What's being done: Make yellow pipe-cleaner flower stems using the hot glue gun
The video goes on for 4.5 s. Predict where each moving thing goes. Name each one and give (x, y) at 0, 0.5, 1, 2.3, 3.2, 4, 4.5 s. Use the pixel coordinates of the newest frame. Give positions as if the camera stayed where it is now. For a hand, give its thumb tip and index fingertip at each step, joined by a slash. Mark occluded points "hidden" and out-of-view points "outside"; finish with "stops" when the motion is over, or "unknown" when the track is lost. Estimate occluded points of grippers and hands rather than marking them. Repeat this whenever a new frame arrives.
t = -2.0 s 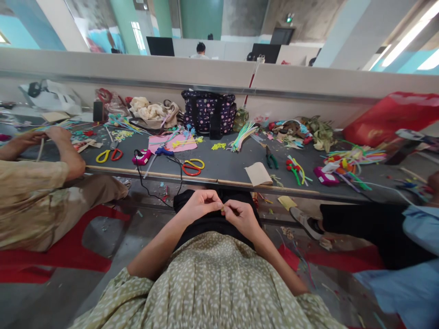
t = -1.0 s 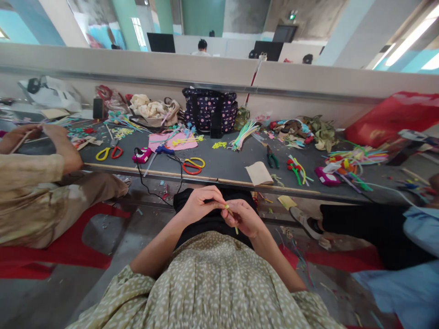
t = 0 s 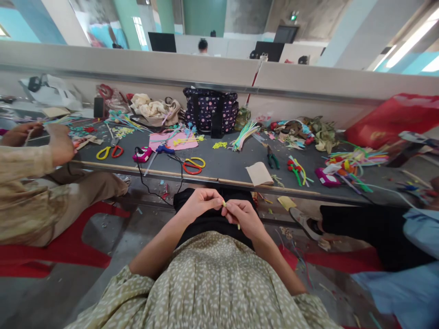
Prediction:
yellow pipe-cleaner stem: (230, 213) (231, 215) (225, 209) (217, 190) (221, 209) (237, 193) (220, 210)
left hand: (224, 202)/(222, 205) (223, 201)/(221, 204) (223, 201)/(219, 205) (214, 181)/(214, 184) (232, 194)/(231, 197) (231, 209)/(231, 213) (231, 195)/(232, 199)
right hand: (226, 203)/(223, 216) (228, 202)/(221, 214) (224, 204)/(222, 215) (220, 205)/(218, 209) (234, 192)/(233, 192) (251, 180)/(249, 182) (233, 192)/(229, 191)

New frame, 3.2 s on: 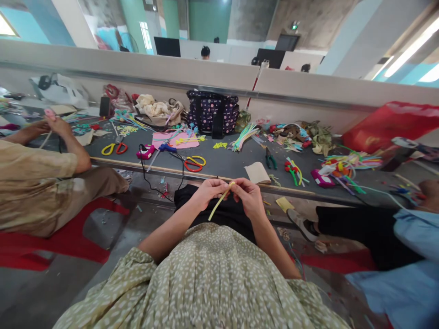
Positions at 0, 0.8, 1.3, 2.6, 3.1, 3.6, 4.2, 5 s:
yellow pipe-cleaner stem: (220, 200) (236, 186) (219, 201) (214, 204) (214, 205) (214, 206) (217, 203) (217, 200)
left hand: (231, 186)/(230, 190) (229, 200)/(230, 205) (229, 186)/(230, 191) (229, 192)/(226, 195) (228, 192)/(226, 195) (230, 193)/(227, 197) (228, 189)/(228, 193) (228, 187)/(228, 191)
right hand: (233, 185)/(232, 185) (249, 174)/(246, 177) (231, 184)/(228, 184) (230, 191)/(228, 189) (230, 190)/(229, 189) (230, 191)/(229, 190) (234, 185)/(229, 184) (230, 186)/(227, 185)

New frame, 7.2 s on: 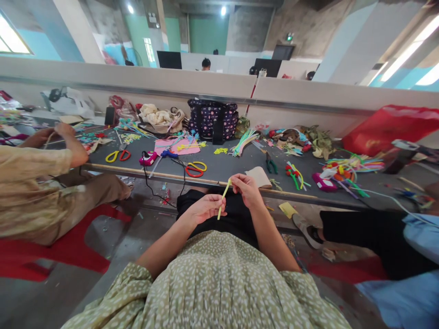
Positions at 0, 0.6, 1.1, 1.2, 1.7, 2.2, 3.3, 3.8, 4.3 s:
yellow pipe-cleaner stem: (224, 197) (228, 189) (224, 193) (225, 192) (221, 194) (218, 196) (216, 204) stops
left hand: (223, 202)/(224, 203) (216, 201)/(218, 203) (227, 196)/(227, 196) (226, 199)/(225, 199) (222, 185)/(224, 184) (223, 185)/(223, 185) (223, 191)/(222, 194) (220, 191)/(220, 191) (216, 189)/(215, 189)
right hand: (231, 178)/(231, 182) (235, 172)/(234, 175) (229, 175)/(229, 178) (231, 173)/(231, 177) (226, 178)/(226, 181) (234, 179)/(230, 181) (224, 189)/(224, 193) (223, 192)/(219, 193) (224, 193)/(220, 192)

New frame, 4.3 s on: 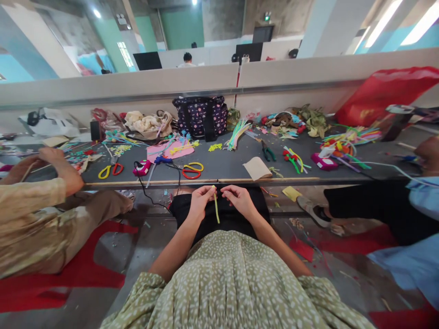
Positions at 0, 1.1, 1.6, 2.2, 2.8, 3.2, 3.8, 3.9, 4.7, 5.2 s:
yellow pipe-cleaner stem: (216, 206) (215, 208) (184, 199) (174, 182) (156, 180) (142, 154) (205, 138) (208, 139) (208, 144) (205, 143)
blue hot glue gun: (163, 160) (163, 160) (163, 160) (163, 160) (158, 160) (164, 142) (218, 131) (219, 132) (221, 138) (223, 139)
left hand: (216, 189)/(215, 189) (221, 193)/(221, 195) (189, 185)/(191, 187) (175, 170)/(177, 174) (156, 169)/(157, 173) (136, 146)/(138, 149) (201, 130)/(201, 133) (205, 131)/(204, 134) (208, 137)/(208, 140) (204, 137)/(203, 139)
right hand: (224, 192)/(220, 191) (218, 189)/(219, 192) (186, 181)/(189, 186) (180, 166)/(180, 170) (161, 162)/(162, 157) (166, 147)/(164, 137) (215, 134)/(214, 133) (216, 134)/(215, 134) (221, 138)/(222, 141) (217, 142)/(218, 142)

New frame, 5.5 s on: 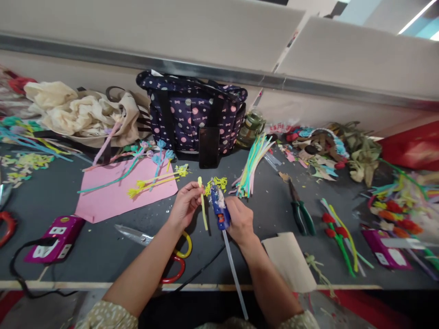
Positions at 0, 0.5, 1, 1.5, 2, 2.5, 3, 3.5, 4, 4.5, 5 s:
blue hot glue gun: (219, 205) (218, 203) (220, 201) (219, 201) (219, 201) (234, 198) (230, 201) (232, 202) stops
left hand: (204, 190)/(200, 188) (205, 189)/(199, 188) (205, 190)/(201, 188) (205, 189)/(201, 189) (205, 190)/(202, 188) (208, 191)/(206, 187) (209, 192)/(208, 186) (210, 195)/(209, 188) stops
right hand: (224, 210)/(220, 205) (221, 211)/(222, 196) (223, 209)/(224, 196) (222, 208)/(220, 196) (221, 208)/(219, 195) (223, 203)/(226, 200) (221, 209)/(219, 208) (224, 208)/(222, 209) stops

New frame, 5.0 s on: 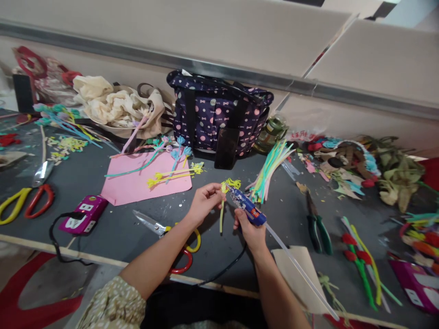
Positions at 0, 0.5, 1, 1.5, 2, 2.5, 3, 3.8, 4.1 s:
yellow pipe-cleaner stem: (222, 207) (222, 207) (221, 205) (218, 199) (208, 197) (207, 199) (211, 204) (210, 211) (210, 211)
blue hot glue gun: (247, 207) (246, 206) (245, 206) (254, 199) (235, 181) (239, 177) (252, 185) (259, 184) (257, 184)
left hand: (226, 194)/(226, 191) (226, 194)/(225, 191) (225, 192)/(225, 192) (219, 186)/(220, 187) (211, 181)/(214, 181) (212, 182)/(216, 183) (220, 188)/(221, 189) (227, 200)/(226, 203) (228, 202)/(228, 204)
right hand: (234, 209)/(236, 211) (234, 211)/(236, 209) (233, 211)/(234, 210) (242, 202)/(245, 200) (229, 188)/(232, 188) (229, 185)/(234, 184) (238, 187)/(242, 186) (241, 189)/(242, 189) (240, 190)/(240, 189)

